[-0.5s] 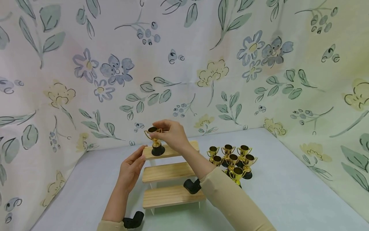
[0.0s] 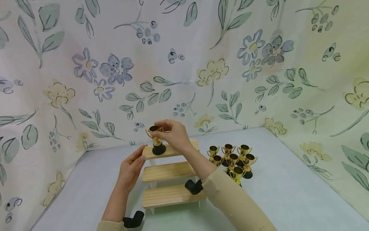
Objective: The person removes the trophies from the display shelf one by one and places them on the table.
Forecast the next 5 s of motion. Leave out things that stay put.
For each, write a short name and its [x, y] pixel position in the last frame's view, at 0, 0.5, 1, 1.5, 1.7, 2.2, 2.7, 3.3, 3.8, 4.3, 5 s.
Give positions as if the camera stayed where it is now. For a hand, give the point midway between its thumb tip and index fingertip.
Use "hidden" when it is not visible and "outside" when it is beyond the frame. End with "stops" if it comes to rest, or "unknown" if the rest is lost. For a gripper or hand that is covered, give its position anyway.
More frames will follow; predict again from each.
small gold trophy with black base: [157, 141] [169, 138] [178, 142] [198, 143] [206, 145] [227, 148] [243, 153] [259, 157] [260, 165] [255, 173] [252, 180]
right hand: [152, 129] [167, 126] [178, 131] [199, 132] [208, 134] [230, 137] [249, 143] [266, 147] [266, 155] [260, 163] [255, 171]

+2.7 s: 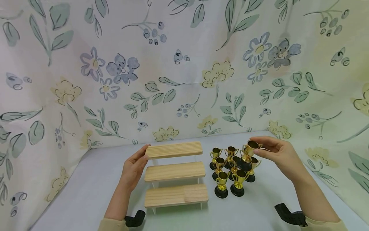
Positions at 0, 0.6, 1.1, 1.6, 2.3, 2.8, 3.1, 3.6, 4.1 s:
small gold trophy with black base: [247, 156] [263, 160] [264, 169] [259, 177] [255, 183] stops
right hand: [253, 146] [271, 150] [270, 159] [264, 167] [259, 174] [260, 175] [260, 174] [260, 171] unknown

